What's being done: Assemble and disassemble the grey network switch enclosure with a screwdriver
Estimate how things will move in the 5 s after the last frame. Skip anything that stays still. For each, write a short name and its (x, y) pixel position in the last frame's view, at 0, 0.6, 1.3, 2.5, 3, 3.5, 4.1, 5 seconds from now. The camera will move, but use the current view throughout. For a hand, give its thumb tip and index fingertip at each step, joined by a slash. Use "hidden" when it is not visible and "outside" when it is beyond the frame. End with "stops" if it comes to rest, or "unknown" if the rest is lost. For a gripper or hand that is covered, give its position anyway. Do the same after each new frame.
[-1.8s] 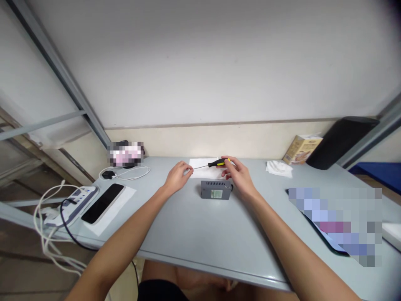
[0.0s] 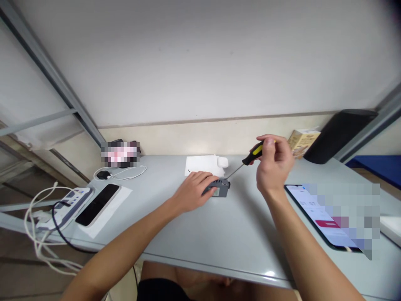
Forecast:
black and yellow screwdriver: (246, 161) (246, 160) (243, 162) (237, 162) (238, 160) (241, 165) (242, 166) (228, 163)
left hand: (214, 188)/(220, 181) (211, 186)/(218, 181) (214, 187)/(218, 182) (214, 188)/(221, 186) (214, 188)/(222, 185) (212, 188)/(223, 184) (204, 181)/(212, 181) (202, 184)/(209, 180)
right hand: (268, 138)/(257, 140) (265, 138)/(256, 141) (258, 140)/(250, 144) (246, 144)/(246, 144) (245, 140)/(244, 141) (251, 144)/(246, 154) (250, 147)/(247, 156) (239, 151)/(238, 158)

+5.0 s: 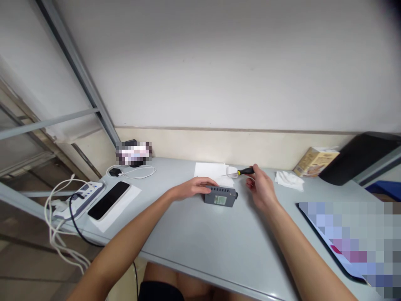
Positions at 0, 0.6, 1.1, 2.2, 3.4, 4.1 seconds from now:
grey network switch: (221, 196) (222, 195) (225, 197) (231, 208) (224, 197) (224, 197)
black and yellow screwdriver: (239, 173) (234, 170) (238, 170) (238, 172) (220, 174) (220, 174)
left hand: (212, 192)/(219, 189) (216, 192)/(214, 190) (218, 185)/(214, 186) (220, 225)/(229, 200) (195, 173)/(196, 179) (199, 178)/(200, 179)
right hand: (252, 163)/(249, 170) (246, 164)/(246, 168) (251, 164)/(251, 169) (251, 164)/(251, 169) (229, 169)/(229, 170) (232, 168)/(231, 170)

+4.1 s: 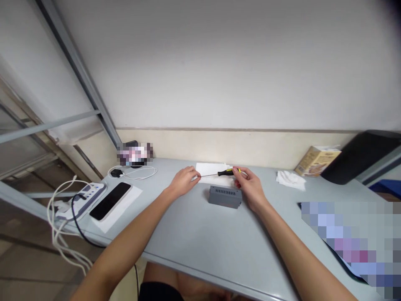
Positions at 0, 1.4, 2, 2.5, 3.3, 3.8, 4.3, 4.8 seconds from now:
black and yellow screwdriver: (221, 174) (221, 173) (225, 170) (230, 169) (236, 173) (230, 174) (226, 175) (227, 176)
left hand: (199, 178)/(200, 180) (200, 177)/(201, 179) (203, 176)/(204, 178) (208, 176)/(210, 176) (208, 184)/(211, 188) (212, 189)/(214, 189) (213, 189)/(215, 188) (215, 190)/(214, 188)
right hand: (232, 168)/(231, 170) (233, 167)/(232, 169) (239, 165)/(237, 163) (248, 160)/(241, 159) (251, 159)/(244, 160) (243, 164)/(240, 153) (239, 167)/(235, 156) (240, 167)/(234, 156)

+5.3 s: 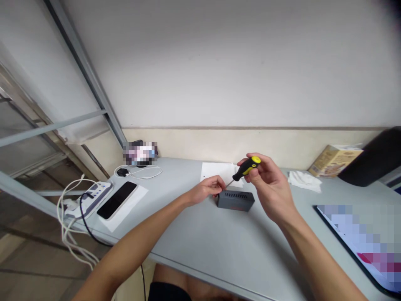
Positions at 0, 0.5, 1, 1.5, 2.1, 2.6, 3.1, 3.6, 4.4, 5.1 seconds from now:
grey network switch: (236, 201) (236, 202) (241, 207) (243, 207) (241, 205) (242, 206) (242, 207) (232, 199) (231, 196) (231, 196)
black and yellow screwdriver: (239, 175) (240, 174) (240, 176) (248, 175) (242, 173) (231, 173) (225, 174) (232, 167) (244, 165) (243, 166)
left hand: (227, 191)/(223, 189) (227, 191)/(223, 189) (233, 197)/(228, 195) (230, 195)/(231, 197) (231, 196)/(232, 199) (236, 206)/(238, 199) (237, 211)/(241, 200) (227, 200)/(231, 192) (215, 178)/(217, 172) (215, 173)/(215, 176)
right hand: (250, 167)/(246, 156) (254, 164)/(246, 152) (249, 164)/(243, 154) (248, 159)/(252, 154) (256, 159)/(251, 167) (242, 164)/(239, 169) (235, 169)/(233, 168) (246, 163)/(242, 164) (262, 158)/(256, 161) (261, 158)/(254, 161)

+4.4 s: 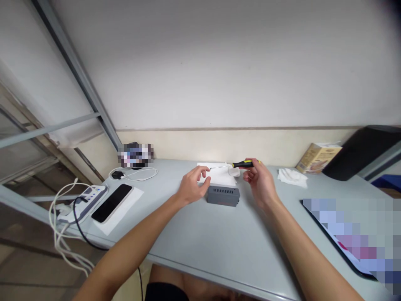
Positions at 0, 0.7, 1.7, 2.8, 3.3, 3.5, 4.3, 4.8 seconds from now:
black and yellow screwdriver: (235, 166) (233, 166) (233, 167) (235, 167) (237, 168) (237, 169) (266, 171) (259, 176)
left hand: (208, 179)/(209, 173) (207, 174)/(208, 177) (206, 174)/(208, 177) (208, 177)/(211, 178) (208, 177)/(210, 180) (209, 178)/(211, 180) (220, 187)/(222, 182) (228, 198)/(233, 191)
right hand: (251, 158)/(246, 161) (249, 158)/(243, 162) (250, 159)/(244, 162) (250, 159)/(246, 161) (253, 158)/(248, 159) (254, 158)/(249, 160) (289, 154)/(281, 161) (275, 156)/(272, 164)

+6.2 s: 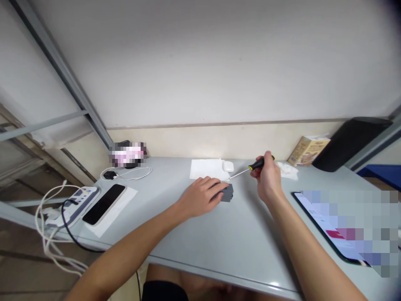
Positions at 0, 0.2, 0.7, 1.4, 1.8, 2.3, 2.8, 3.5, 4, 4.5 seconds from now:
grey network switch: (219, 192) (220, 191) (218, 191) (231, 201) (239, 206) (214, 186) (212, 190) stops
black and yellow screwdriver: (252, 167) (253, 168) (242, 165) (240, 165) (240, 165) (243, 163) (247, 182) (227, 189) (215, 191) (220, 190)
left hand: (220, 192)/(228, 186) (221, 193)/(228, 186) (193, 164)/(198, 167) (226, 204)/(231, 193) (232, 211)/(236, 199) (208, 181)/(209, 180) (202, 179)/(208, 181) (203, 180)/(209, 182) (207, 184)/(212, 183) (204, 203)/(214, 184)
right hand: (269, 147)/(258, 160) (270, 149)/(260, 161) (256, 152)/(250, 160) (251, 154)/(247, 161) (250, 155)/(247, 163) (257, 153)/(252, 161) (248, 161)/(251, 174) (222, 179)/(225, 187) (212, 185)/(213, 191) (222, 177)/(223, 186)

